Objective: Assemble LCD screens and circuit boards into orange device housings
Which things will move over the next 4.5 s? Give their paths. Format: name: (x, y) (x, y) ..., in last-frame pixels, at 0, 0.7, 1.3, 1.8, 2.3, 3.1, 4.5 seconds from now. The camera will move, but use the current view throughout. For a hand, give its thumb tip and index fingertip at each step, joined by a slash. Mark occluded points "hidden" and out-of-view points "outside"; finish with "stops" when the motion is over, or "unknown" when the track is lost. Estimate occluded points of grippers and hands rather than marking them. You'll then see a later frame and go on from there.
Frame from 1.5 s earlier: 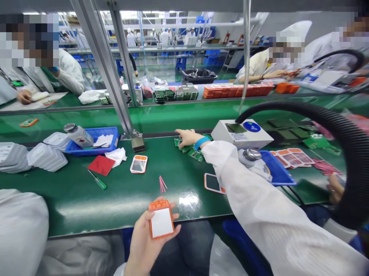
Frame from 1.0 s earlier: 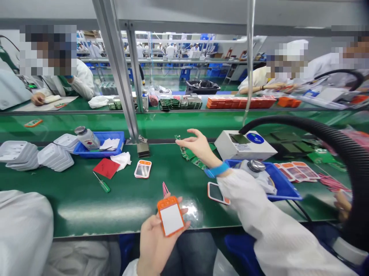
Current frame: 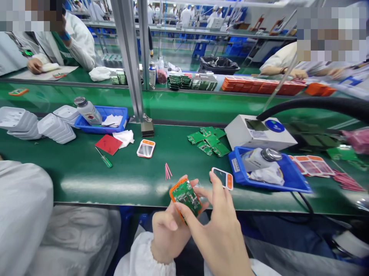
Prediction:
orange and white device housing with screen: (184, 199) (200, 224) (208, 229) (205, 226) (205, 225) (199, 222) (198, 227)
green circuit board: (187, 199) (201, 225) (207, 231) (205, 227) (205, 226) (219, 226) (211, 234)
left hand: (173, 231)/(188, 175) (180, 232)/(220, 216) (187, 248)/(219, 218) (187, 236)/(216, 212) (186, 239)/(222, 216) (202, 220)/(219, 213) (204, 209)/(221, 217)
right hand: (179, 201)/(209, 170) (210, 251)/(203, 204) (213, 257)/(202, 217) (210, 257)/(199, 213) (210, 252)/(200, 210) (223, 253)/(233, 200) (224, 240)/(199, 213)

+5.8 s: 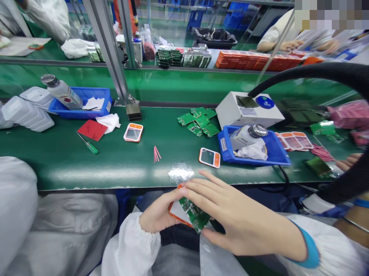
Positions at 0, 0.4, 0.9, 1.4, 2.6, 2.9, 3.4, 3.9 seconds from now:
orange and white device housing with screen: (183, 207) (178, 193) (179, 192) (174, 187) (230, 178) (237, 189) hidden (218, 163)
green circuit board: (195, 212) (185, 193) (181, 192) (176, 188) hidden hidden hidden hidden
left hand: (185, 188)/(196, 192) (180, 179)/(193, 178) (180, 180)/(192, 180) (178, 180)/(194, 180) (164, 180)/(163, 166) (178, 201)/(171, 171) (199, 229)/(184, 183) (199, 209)/(185, 169)
right hand: (205, 219)/(178, 192) (188, 206)/(187, 167) (182, 211)/(179, 173) (188, 216)/(184, 183) (241, 178)/(202, 172) (232, 189)/(192, 184) (226, 201)/(186, 195) (214, 184)/(172, 182)

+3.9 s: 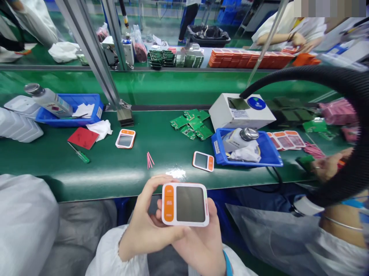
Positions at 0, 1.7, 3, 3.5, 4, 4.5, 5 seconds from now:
orange and white device housing with screen: (185, 205) (149, 76) (120, 86) stops
green circuit board: hidden (149, 76) (119, 84) stops
stack of LCD screens: (125, 117) (125, 117) (125, 117) (125, 117) (121, 116) (122, 121) (154, 127)
right hand: (202, 197)/(162, 195) (151, 81)/(152, 77) (183, 177)/(180, 176) (206, 170)/(202, 164) (120, 121)/(112, 104) (116, 125)/(112, 117) (150, 134)/(144, 121)

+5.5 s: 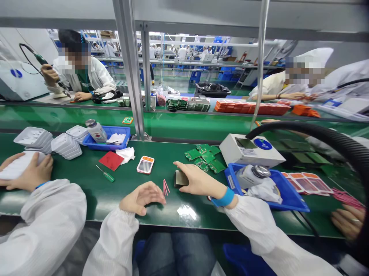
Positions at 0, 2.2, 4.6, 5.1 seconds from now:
single LCD screen: hidden (189, 165) (192, 232) (193, 232)
left hand: (143, 215)/(156, 192) (188, 190)/(166, 151) (180, 206)/(201, 202) (182, 210)/(205, 208)
right hand: (182, 189)/(173, 164) (192, 174)/(192, 153) (193, 245)/(207, 209) (230, 229)/(236, 213)

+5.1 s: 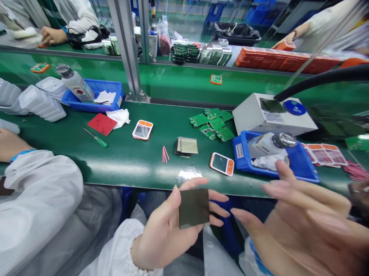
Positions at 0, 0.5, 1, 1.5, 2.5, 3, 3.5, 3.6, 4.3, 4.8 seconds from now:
single LCD screen: (194, 208) (198, 223) (199, 227) (200, 231) (191, 211) (192, 215) (163, 191) (147, 185) (138, 181) (150, 183)
left hand: (181, 183)/(212, 182) (188, 195)/(218, 193) (191, 199)/(219, 196) (197, 203)/(226, 228) (176, 184)/(208, 183) (177, 185)/(213, 187) (151, 174)/(172, 170) (136, 173)/(153, 165) (127, 172)/(139, 164) (141, 172)/(153, 165)
right hand: (238, 204)/(279, 201) (218, 202)/(204, 210) (218, 198)/(210, 216) (218, 204)/(211, 219) unknown

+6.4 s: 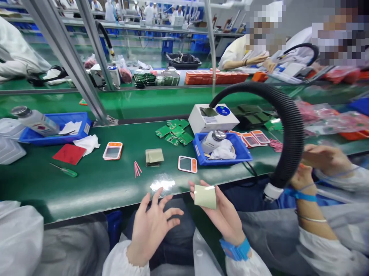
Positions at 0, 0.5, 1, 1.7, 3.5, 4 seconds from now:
single LCD screen: (205, 196) (222, 208) (215, 207) (255, 213) (288, 234) hidden
orange and white housing with clear window: (113, 150) (113, 150) (107, 145) (196, 220) (255, 218) (257, 214)
left hand: (153, 191)/(163, 188) (124, 149)/(112, 138) (115, 141)/(103, 134) (202, 203)/(207, 207) (252, 197)/(264, 210) (252, 194)/(267, 205)
right hand: (213, 185)/(201, 182) (225, 203)/(213, 196) (215, 199)/(207, 195) (262, 209)/(258, 205) (290, 226)/(287, 219) unknown

